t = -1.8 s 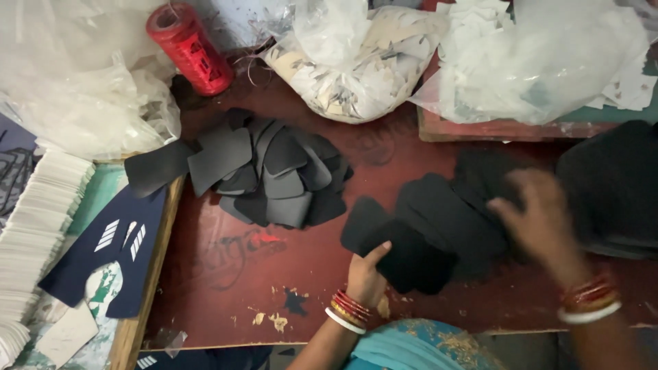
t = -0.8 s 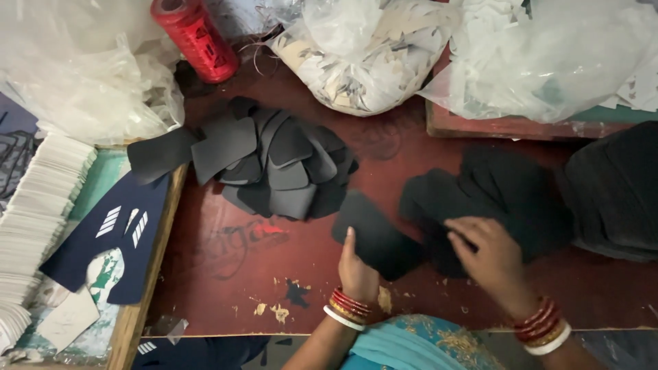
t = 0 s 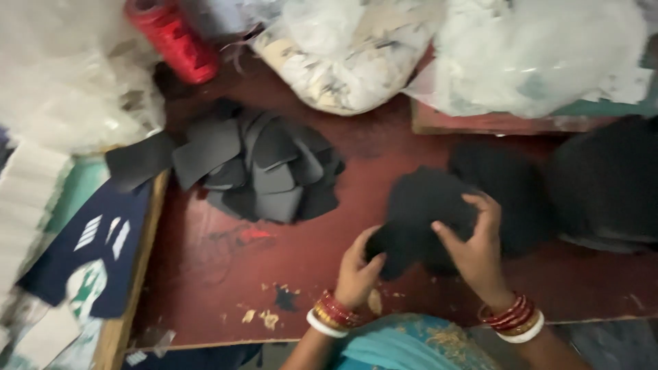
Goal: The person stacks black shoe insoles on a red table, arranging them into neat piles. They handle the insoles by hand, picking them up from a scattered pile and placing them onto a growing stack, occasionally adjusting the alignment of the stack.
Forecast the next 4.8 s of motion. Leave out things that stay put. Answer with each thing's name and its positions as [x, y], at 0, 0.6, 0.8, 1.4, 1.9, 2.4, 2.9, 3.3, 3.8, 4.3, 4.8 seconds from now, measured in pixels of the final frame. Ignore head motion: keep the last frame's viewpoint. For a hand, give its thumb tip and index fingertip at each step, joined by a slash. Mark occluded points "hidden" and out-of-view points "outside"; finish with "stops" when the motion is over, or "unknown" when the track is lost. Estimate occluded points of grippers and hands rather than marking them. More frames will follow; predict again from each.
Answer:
black insole: hidden hidden hidden [278, 190] [367, 289] [362, 292] [346, 258] [338, 245] [385, 254] [398, 273] [452, 208]
left hand: [383, 256]/[382, 227] [361, 230]/[357, 204] [288, 181]/[269, 151] [271, 201]/[262, 170] [254, 287]/[248, 268] [331, 300]/[333, 292] [351, 281]/[355, 270] [325, 265]/[331, 262] [348, 251]/[365, 237] [380, 258]/[385, 242] [376, 255]/[376, 237]
right hand: [438, 226]/[465, 195] [456, 229]/[464, 216] [504, 199]/[526, 169] [441, 226]/[437, 214] [379, 250]/[374, 244] [369, 295]/[366, 263] [361, 296]/[352, 281] [372, 270]/[376, 277] [405, 221]/[400, 213] [397, 243]/[393, 227] [458, 214]/[454, 188]

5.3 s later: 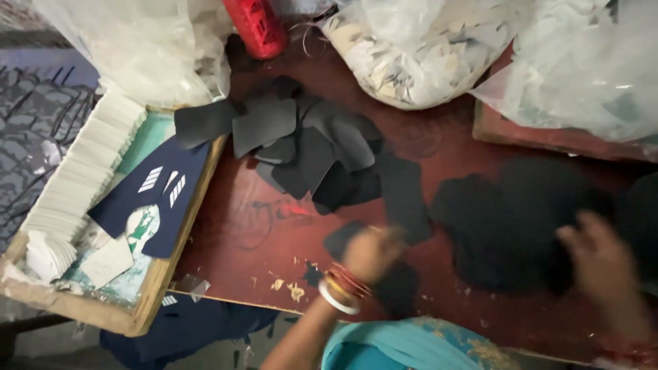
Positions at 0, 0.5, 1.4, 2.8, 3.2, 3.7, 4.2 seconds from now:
black insole: [378, 267] [392, 265] [454, 217] [494, 217] [494, 217] hidden hidden
black insole: [404, 197] [404, 197] [404, 197] [420, 183] [422, 244] [472, 217] hidden
black insole: hidden hidden hidden [338, 185] [338, 185] [326, 187] [428, 237]
left hand: [399, 246]/[398, 230] [360, 244]/[355, 228] [437, 226]/[460, 220] [404, 201]/[388, 181] [414, 248]/[427, 239] [330, 192]/[320, 176] [444, 306]/[442, 264]
right hand: [562, 233]/[581, 219] [443, 251]/[443, 243] [467, 231]/[481, 207] [517, 227]/[518, 219] [447, 252]/[446, 224] [489, 223]/[506, 196] [451, 235]/[461, 194]

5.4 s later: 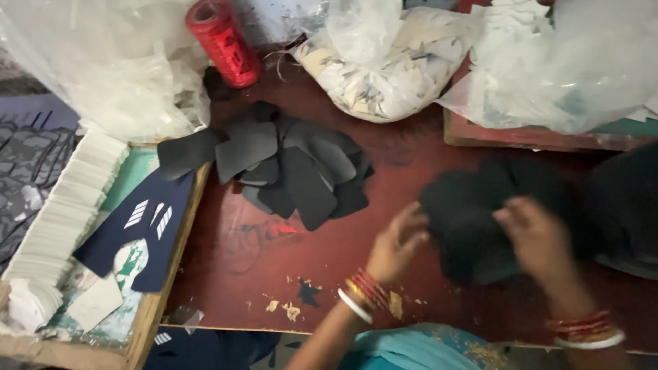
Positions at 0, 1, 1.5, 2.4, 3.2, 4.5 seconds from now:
black insole: hidden [424, 221] [443, 234] [463, 224] [463, 224] hidden
small bunch of black insoles: hidden hidden hidden hidden [310, 163] [423, 233]
left hand: [423, 236]/[417, 206] [408, 232]/[409, 212] [425, 266]/[423, 211] [320, 202]/[287, 194] [309, 173]/[292, 159] [397, 228]/[419, 226]
right hand: [500, 216]/[504, 208] [436, 237]/[438, 205] [462, 252]/[454, 213] [478, 247]/[479, 210] [446, 239]/[448, 213] [451, 251]/[457, 237]

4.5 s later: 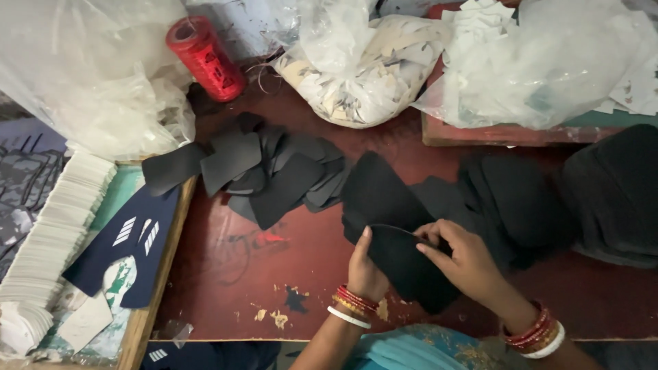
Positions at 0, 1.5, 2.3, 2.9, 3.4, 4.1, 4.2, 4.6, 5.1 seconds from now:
small bunch of black insoles: [396, 234] [403, 233] [406, 233] [424, 229] [437, 228] hidden hidden hidden hidden
black insole: [286, 190] [286, 190] [286, 190] [286, 190] [286, 171] [397, 226] [419, 229] [444, 231] [444, 231]
left hand: [369, 231]/[392, 227] [381, 229]/[401, 223] [380, 229]/[390, 219] [376, 222]/[375, 211] [290, 189]/[278, 171] [372, 215]/[372, 201] [392, 225]/[392, 212] [299, 181]/[291, 150] [288, 161]/[285, 138]
right hand: [421, 250]/[426, 236] [414, 232]/[430, 212] [443, 249]/[451, 237] [442, 238]/[445, 219] [458, 237]/[462, 214] [438, 240]/[429, 225] [435, 245]/[434, 223] [543, 206]/[579, 174] [510, 219]/[516, 200]

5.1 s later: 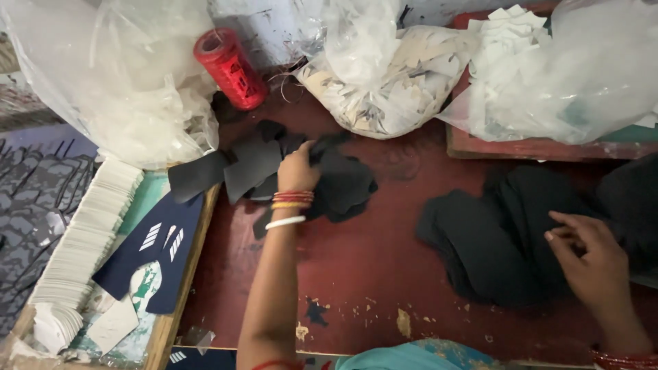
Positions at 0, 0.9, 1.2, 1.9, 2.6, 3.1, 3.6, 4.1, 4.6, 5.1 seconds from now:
black insole with red-bordered label: hidden hidden hidden hidden hidden [415, 272] [417, 272] [411, 261] [418, 261] [423, 237]
small stack of black insoles: [319, 164] [433, 241] [428, 236] [425, 236] [432, 246] [415, 248] [419, 250] [425, 250] [424, 249] [407, 257]
left hand: [314, 165]/[312, 142] [421, 236]/[429, 227] [409, 232]/[433, 232] [426, 251]/[430, 237] [430, 250]/[432, 238] [405, 248]/[419, 244] [419, 262]/[423, 247] [420, 255]/[420, 236] [423, 265]/[429, 245] [420, 255]/[420, 241]
right hand: [548, 236]/[556, 215] [454, 231]/[459, 226] [458, 229]/[459, 238] [447, 262]/[450, 246] [475, 248]/[483, 233] [440, 272]/[448, 251] [446, 267]/[443, 248] [570, 236]/[576, 226] [436, 278]/[444, 248] [508, 241]/[510, 227]

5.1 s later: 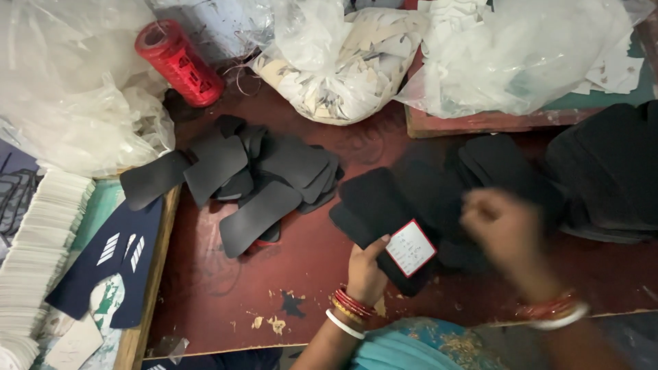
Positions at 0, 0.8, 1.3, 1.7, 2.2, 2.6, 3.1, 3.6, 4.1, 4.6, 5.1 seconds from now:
black insole with red-bordered label: [389, 221] [445, 217] [438, 210] [427, 211] [422, 213] [420, 217] [419, 216] [421, 216] [424, 212] [422, 212] [407, 215]
small stack of black insoles: [375, 242] [376, 238] [383, 242] [381, 244] [383, 245] [383, 249] [381, 247] [377, 246] [377, 243] [369, 244] [353, 232]
left hand: [387, 239]/[386, 225] [361, 243]/[368, 237] [369, 239]/[378, 227] [366, 242]/[373, 241] [369, 240]/[381, 234] [371, 240]/[384, 235] [369, 238]/[383, 233] [362, 236]/[376, 230] [358, 237]/[373, 228] [361, 237]/[349, 222] [404, 248]/[404, 259]
right hand: [467, 214]/[468, 201] [480, 197]/[485, 189] [470, 210]/[469, 202] [464, 211]/[458, 202] [460, 213]/[454, 205] [457, 216]/[452, 207] [455, 214]/[450, 206] [457, 213]/[452, 207] [460, 209]/[455, 200] [459, 207]/[455, 200] [447, 217]/[442, 208]

